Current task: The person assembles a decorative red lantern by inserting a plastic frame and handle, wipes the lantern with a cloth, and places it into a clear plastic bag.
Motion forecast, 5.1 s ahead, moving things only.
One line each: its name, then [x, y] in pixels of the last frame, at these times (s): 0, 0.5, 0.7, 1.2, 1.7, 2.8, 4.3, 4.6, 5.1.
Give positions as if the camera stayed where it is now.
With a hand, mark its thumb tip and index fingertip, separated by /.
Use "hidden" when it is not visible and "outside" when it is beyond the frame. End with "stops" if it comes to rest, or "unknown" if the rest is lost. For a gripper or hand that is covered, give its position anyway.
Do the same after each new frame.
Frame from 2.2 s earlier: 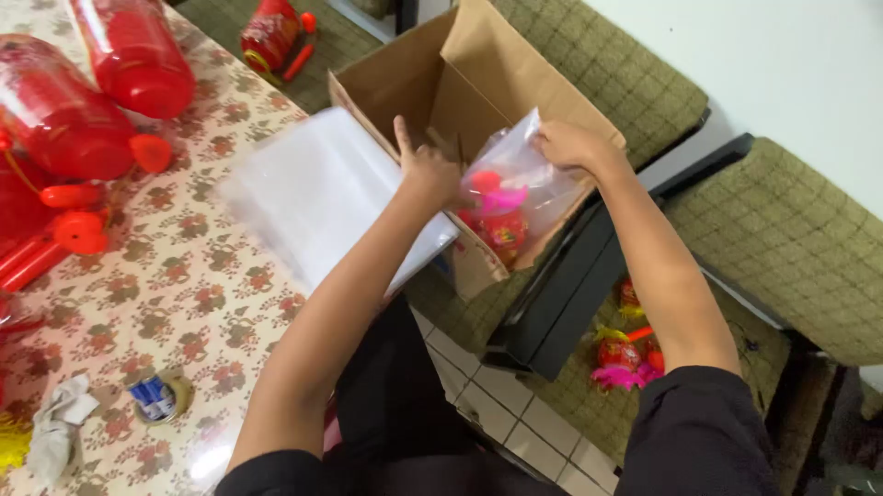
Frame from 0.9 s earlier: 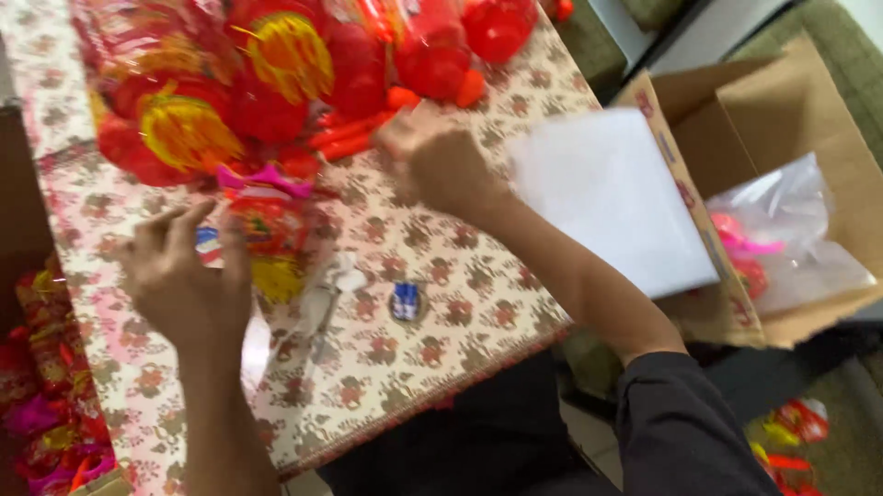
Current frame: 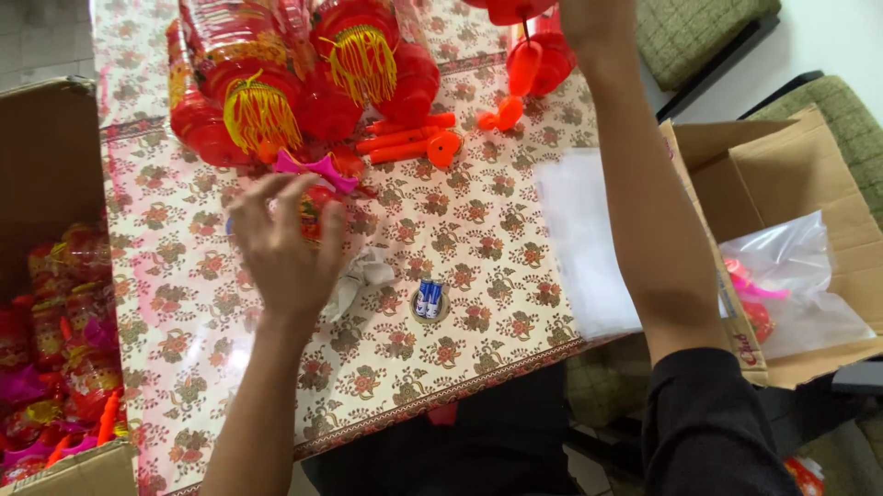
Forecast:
red cylindrical lantern with yellow tassel: hidden hidden [558, 81] [506, 181] [499, 195] stops
orange tube handle: hidden [407, 208] [385, 258] [384, 281] [385, 287] [377, 276] [381, 282] stops
small orange handle cap: hidden [422, 197] [407, 254] [404, 279] [403, 285] [412, 276] [407, 276] [411, 271] [412, 280]
left hand: [341, 200]/[314, 175] [434, 229]/[429, 194] [396, 270]/[387, 249] [386, 297]/[376, 274] [383, 301]/[378, 279] [373, 291]/[369, 271] [380, 288]/[374, 253] [384, 290]/[374, 268] [390, 298]/[381, 256]

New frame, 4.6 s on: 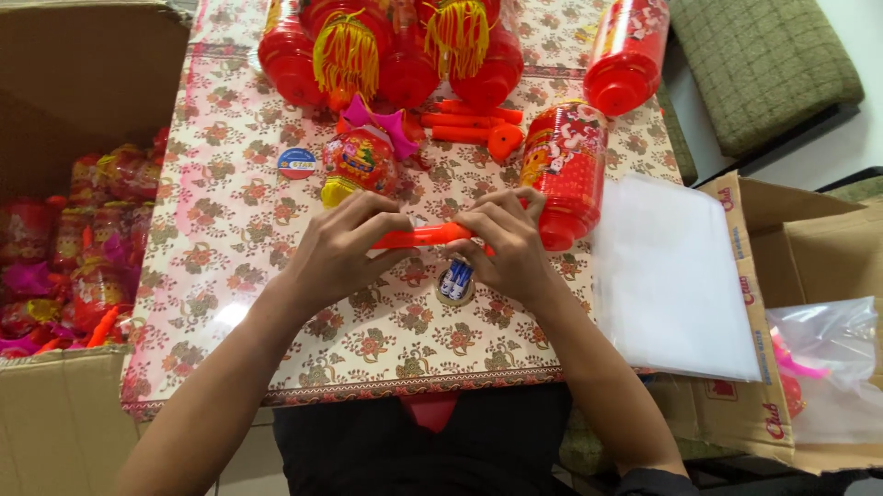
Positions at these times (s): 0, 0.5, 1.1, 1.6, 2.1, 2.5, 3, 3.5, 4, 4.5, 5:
orange tube handle: [411, 237] [413, 242] [367, 200] [337, 182] [352, 195] [362, 180] [407, 218] [431, 250] [426, 244] [413, 244] [437, 247]
small orange handle cap: [455, 231] [457, 237] [485, 199] [463, 213] [448, 226] [450, 242] stops
blue and white battery: [461, 280] [461, 280] [461, 280] [461, 280] [461, 280] [461, 280] [463, 228] [464, 236] hidden hidden hidden
blue and white battery: [450, 277] [450, 277] [450, 277] [450, 277] [450, 277] [450, 277] [450, 277] [450, 277] [450, 277] [467, 256] [485, 232]
left hand: [418, 252]/[415, 226] [422, 261]/[423, 219] [345, 187]/[386, 191] [314, 170]/[343, 143] [352, 196]/[361, 160] [377, 189]/[368, 163] [422, 237]/[410, 206] [446, 267]/[440, 235] [442, 257]/[435, 225] [427, 242]/[415, 229] [447, 265]/[439, 237]
right hand: [448, 246]/[456, 223] [441, 248]/[451, 221] [467, 208]/[492, 187] [448, 221]/[464, 201] [450, 225]/[461, 214] [433, 285]/[468, 259] [461, 237]/[472, 226] [469, 236]/[493, 236] [448, 242]/[457, 238] [446, 265]/[461, 257] [486, 235]/[513, 245]

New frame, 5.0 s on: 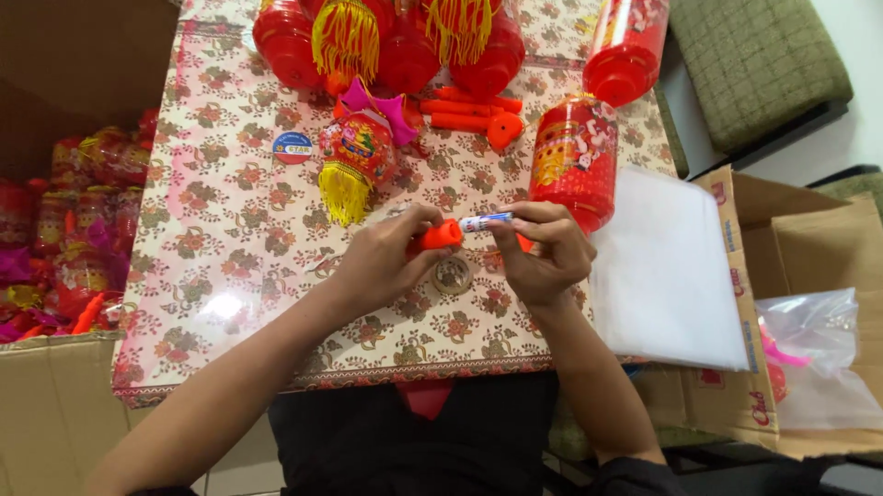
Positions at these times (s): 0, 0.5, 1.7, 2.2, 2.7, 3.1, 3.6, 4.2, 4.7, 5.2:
orange tube handle: [435, 237] [415, 222] [415, 233] [413, 231] [416, 234] [412, 230] [411, 236] [419, 238] [416, 233] [418, 231]
blue and white battery: [484, 222] [433, 217] hidden hidden hidden hidden hidden hidden hidden hidden
left hand: [444, 255]/[437, 227] [429, 237]/[433, 215] [431, 241]/[421, 228] [426, 244]/[422, 226] [427, 240]/[428, 211] [417, 246]/[417, 219] [418, 253]/[424, 223] [421, 250]/[416, 240] [428, 245]/[425, 226] [424, 242]/[419, 224]
right hand: [485, 225]/[512, 235] [450, 241]/[438, 214] [435, 239]/[437, 228] [433, 243]/[437, 231] [431, 243]/[433, 232] [434, 241]/[437, 223] [437, 239]/[438, 223] [435, 242]/[436, 226] [441, 224]/[435, 209] [520, 436]/[492, 435]

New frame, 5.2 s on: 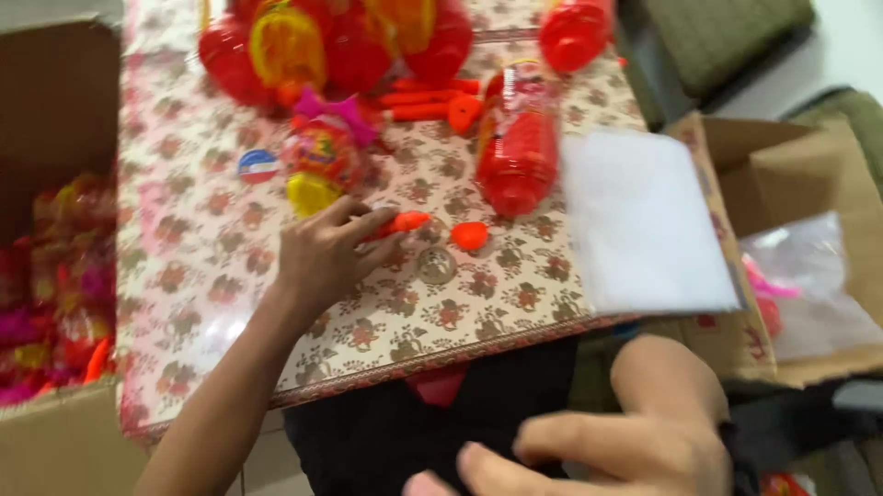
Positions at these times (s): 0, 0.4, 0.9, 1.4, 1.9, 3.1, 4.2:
orange tube handle: [395, 223] [398, 222] [393, 219] [403, 220] [384, 209] [381, 203] [391, 211]
small orange handle cap: [418, 219] [419, 218] [413, 213] [419, 215] [415, 202] [421, 197] [417, 205]
left hand: [403, 233]/[395, 217] [400, 237]/[392, 220] [395, 232]/[389, 212] [394, 230]/[401, 214] [370, 203]/[363, 226] [380, 213]/[374, 188] [373, 217]/[371, 223]
right hand: [506, 404]/[478, 407] [483, 358]/[480, 335] [408, 243]/[405, 209] [421, 218]/[416, 213] [416, 211]/[410, 195] [418, 205]/[417, 188] [415, 213]/[415, 198]

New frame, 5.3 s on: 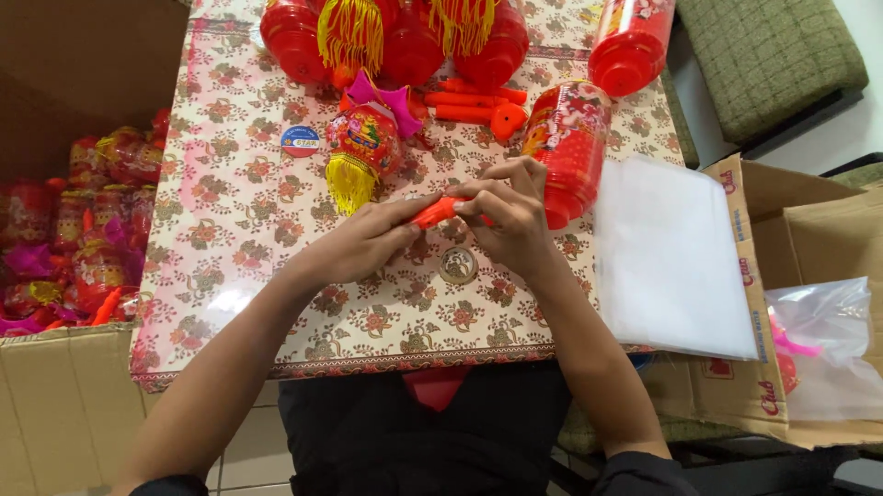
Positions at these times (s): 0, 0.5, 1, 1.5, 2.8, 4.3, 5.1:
red cylindrical lantern with yellow tassel: [566, 149] [554, 152] [537, 149] [535, 177] [514, 186] [507, 200] [508, 199]
orange tube handle: [430, 214] [422, 191] [417, 178] [374, 153] [373, 149] [382, 169] [382, 149]
small orange handle cap: [454, 207] [447, 178] [441, 168] [389, 124] [386, 119] [397, 145] [397, 123]
left hand: [418, 218]/[439, 199] [416, 211]/[429, 197] [403, 190]/[416, 202] [357, 160]/[393, 179] [363, 161]/[389, 177] [370, 166]/[389, 200] [370, 175]/[394, 179]
right hand: [445, 205]/[458, 212] [627, 142]/[586, 140] [550, 213]/[534, 119] [569, 183]/[561, 116] [578, 132]/[519, 162] [567, 135]/[512, 160] [572, 140]/[508, 158]

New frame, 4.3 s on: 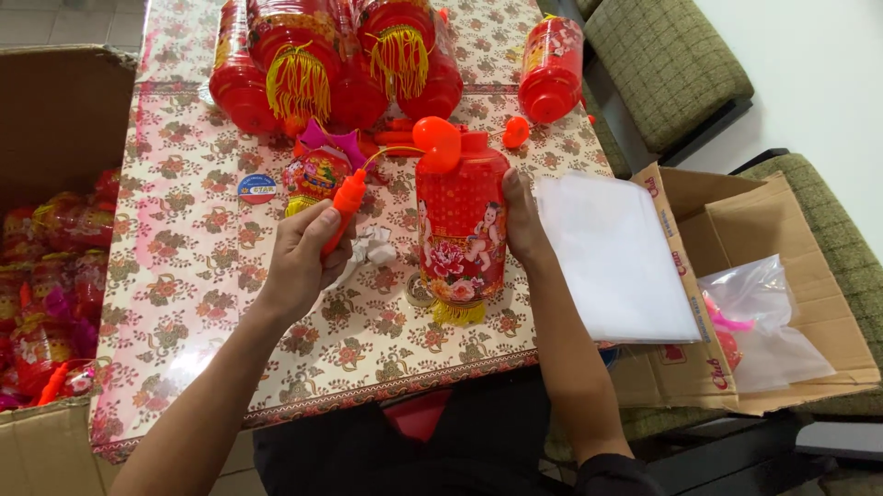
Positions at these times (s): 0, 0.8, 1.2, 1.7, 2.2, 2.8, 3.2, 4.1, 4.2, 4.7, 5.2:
red cylindrical lantern with yellow tassel: [462, 223] [463, 223] [465, 221] [495, 158] [486, 177] [477, 190] [492, 185] stops
orange tube handle: [344, 208] [342, 190] [348, 197] [340, 212] [333, 206] [328, 201] [372, 233] [369, 243] [370, 241] [378, 245] [386, 243]
small orange handle cap: [355, 185] [353, 165] [358, 179] [368, 202] [355, 196] [347, 185] [387, 230] [406, 237] stops
left hand: [332, 206]/[352, 235] [332, 215]/[356, 216] [338, 210]/[359, 227] [346, 227]/[336, 208] [332, 216]/[324, 207] [326, 215]/[321, 197] [367, 244]/[366, 228] [382, 267]/[366, 223] [371, 257]/[366, 230] [370, 239]/[369, 216] [373, 250]/[377, 242]
right hand: [505, 162]/[462, 187] [510, 165]/[458, 186] [509, 159]/[464, 191] [463, 198]/[527, 118] [442, 220]/[472, 138] [426, 232]/[453, 146] [376, 247]/[380, 219] [389, 252]/[403, 227] [392, 249]/[405, 225] [397, 246]/[405, 225] [404, 243]/[405, 226]

